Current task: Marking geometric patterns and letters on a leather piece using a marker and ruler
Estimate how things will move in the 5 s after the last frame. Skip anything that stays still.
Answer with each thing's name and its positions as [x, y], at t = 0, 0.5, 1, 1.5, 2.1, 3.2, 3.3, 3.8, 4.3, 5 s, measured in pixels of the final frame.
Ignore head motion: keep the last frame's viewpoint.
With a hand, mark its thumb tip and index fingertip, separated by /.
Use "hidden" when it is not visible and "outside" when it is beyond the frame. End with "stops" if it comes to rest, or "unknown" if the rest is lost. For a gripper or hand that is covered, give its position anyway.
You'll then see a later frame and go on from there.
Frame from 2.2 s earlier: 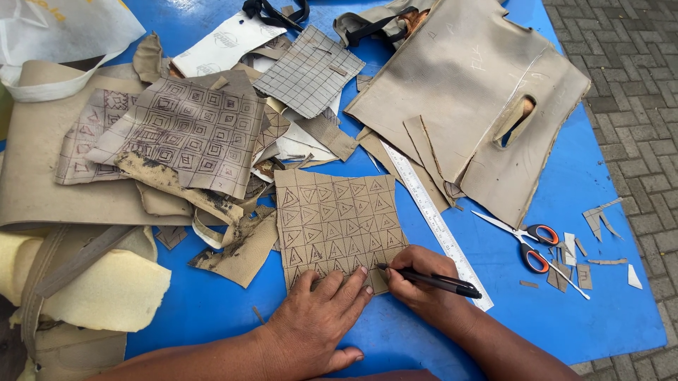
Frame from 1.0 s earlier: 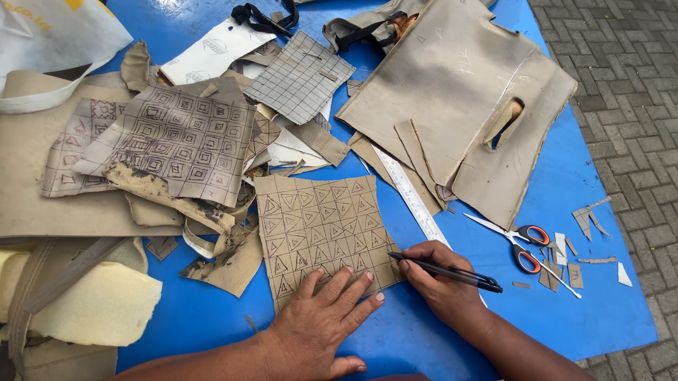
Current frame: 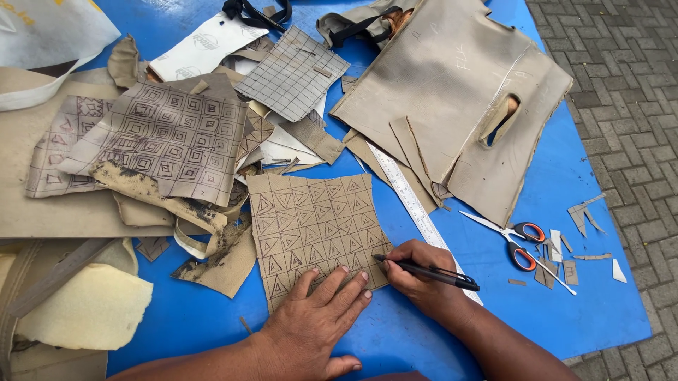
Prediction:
black pen: [427, 272] [427, 279] [426, 266] [433, 277] [442, 276] [431, 273] [431, 273] [443, 274] [424, 267] [451, 253]
tan leather square with triangle pattern: [319, 238] [319, 238] [319, 238] [319, 238] [319, 238] [319, 238] [319, 238] [319, 238] [323, 246] [359, 225]
left hand: [359, 367]/[368, 294] [359, 367]/[369, 293] [358, 366]/[369, 294] [358, 367]/[368, 293] [358, 368]/[369, 294] [358, 366]/[368, 294] [357, 366]/[368, 295] [357, 367]/[368, 294] [298, 254]/[281, 203] [322, 292]/[330, 269]
right hand: [386, 263]/[389, 259] [385, 271]/[389, 268] [388, 256]/[388, 251] [391, 267]/[394, 265] [401, 266]/[403, 266] [391, 262]/[392, 259] [389, 263]/[393, 261] [398, 260]/[401, 261] [388, 253]/[394, 231] [421, 225]/[428, 216]

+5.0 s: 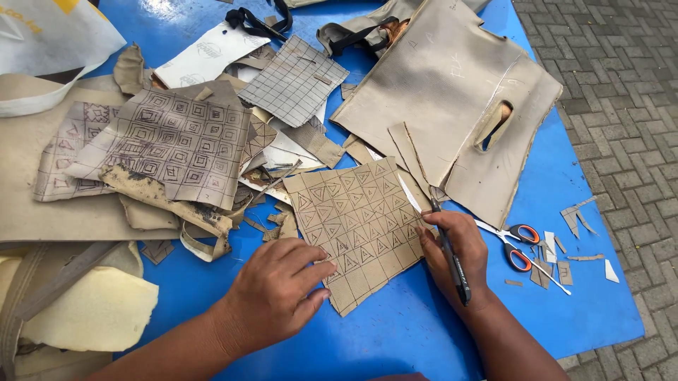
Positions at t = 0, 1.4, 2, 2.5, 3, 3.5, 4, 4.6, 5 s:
black pen: [450, 254] [391, 291] [397, 306] [398, 294] [412, 301] [395, 317] [399, 303] stops
left hand: [326, 293]/[334, 270] [322, 360]/[343, 300] [322, 359]/[343, 298] [323, 360]/[344, 299] [318, 371]/[347, 304] stops
right hand: [420, 227]/[427, 218] [354, 281]/[361, 277] [357, 298]/[366, 297] [362, 285]/[367, 284] [373, 292]/[381, 295] [357, 304]/[363, 302] [361, 292]/[367, 291] stops

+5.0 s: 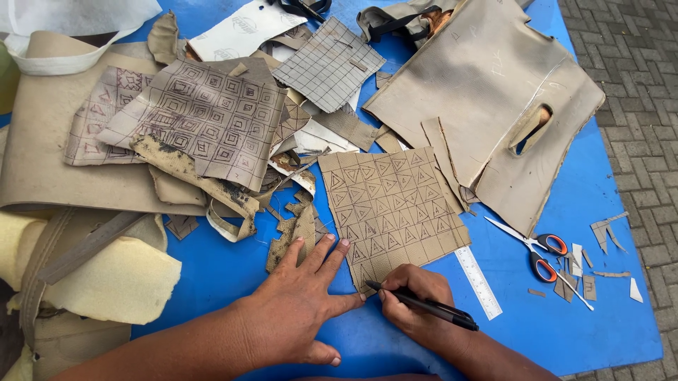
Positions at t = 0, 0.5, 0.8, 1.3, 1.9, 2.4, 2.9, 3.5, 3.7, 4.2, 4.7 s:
black pen: [422, 305] [457, 281] [449, 256] [432, 269] [427, 268] [430, 267] [427, 270] [435, 271] [435, 268] [427, 269] [429, 268]
left hand: [337, 363]/[366, 297] [355, 339]/[348, 279] [359, 355]/[376, 281] [356, 351]/[371, 273] stops
right hand: [383, 292]/[390, 290] [411, 270]/[414, 253] [414, 245]/[415, 231] [397, 260]/[400, 255] [393, 259]/[395, 252] [395, 256]/[398, 253] [393, 260]/[395, 255] [399, 261]/[403, 262] [398, 257]/[403, 256] stops

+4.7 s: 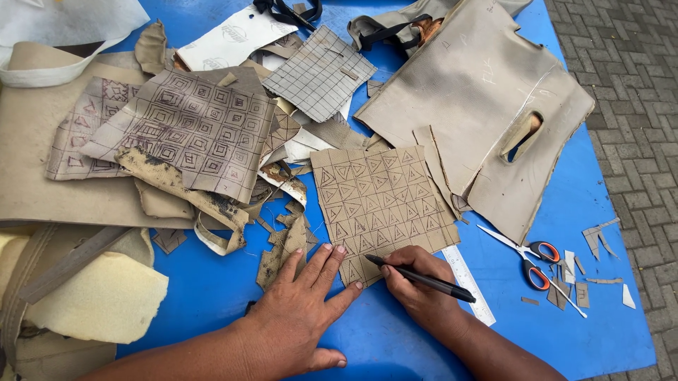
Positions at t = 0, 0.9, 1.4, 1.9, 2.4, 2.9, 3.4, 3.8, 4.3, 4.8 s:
black pen: [421, 277] [420, 282] [425, 278] [441, 280] [419, 282] [428, 295] [433, 284] [425, 289] [429, 287] [446, 269]
right hand: [386, 267]/[389, 263] [385, 269]/[388, 266] [392, 266]/[395, 267] [403, 266]/[407, 268] [385, 270]/[388, 270] [391, 283]/[395, 285] [396, 272]/[398, 270] [389, 277]/[393, 277] [395, 276]/[398, 277] [413, 253]/[415, 243]

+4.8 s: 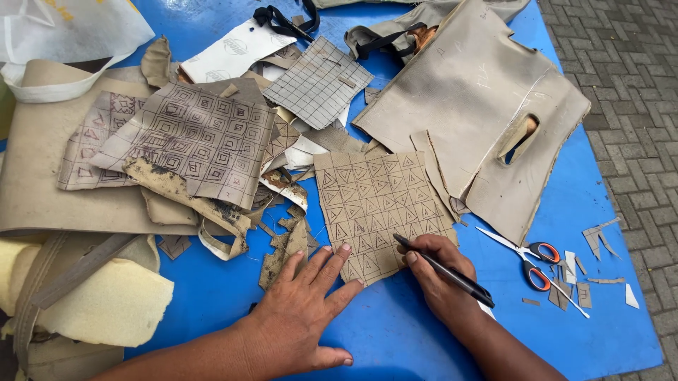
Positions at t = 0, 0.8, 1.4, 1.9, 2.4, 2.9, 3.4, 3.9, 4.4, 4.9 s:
black pen: [444, 270] [441, 252] [431, 270] [428, 282] [422, 279] [432, 281] [435, 284] [421, 282] [427, 303] [442, 289]
tan leather square with triangle pattern: [385, 215] [373, 216] [368, 222] stops
left hand: [351, 363]/[362, 282] [351, 294]/[332, 269] [350, 333]/[358, 277] [346, 349]/[361, 281] stops
right hand: [411, 254]/[413, 245] [408, 250]/[402, 236] [395, 256]/[395, 247] [390, 269]/[396, 268] [387, 267]/[392, 264] [398, 268]/[403, 271] [398, 267]/[404, 267] [386, 268]/[390, 266] [390, 289]/[398, 290] [405, 275]/[410, 279]

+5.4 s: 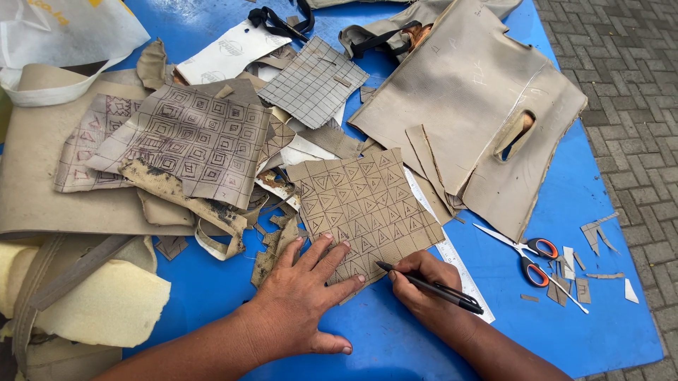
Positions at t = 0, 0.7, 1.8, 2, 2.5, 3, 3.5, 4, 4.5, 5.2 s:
black pen: [430, 287] [429, 287] [440, 274] [434, 272] [431, 271] [447, 274] [432, 275] [432, 289] [437, 288] [445, 280]
right hand: [393, 272]/[398, 271] [394, 274]/[400, 275] [402, 261]/[408, 262] [398, 259]/[403, 258] [397, 259]/[400, 256] [412, 264]/[418, 268] [397, 262]/[401, 261] [396, 276]/[402, 276] [400, 277]/[405, 277] [407, 266]/[411, 266]

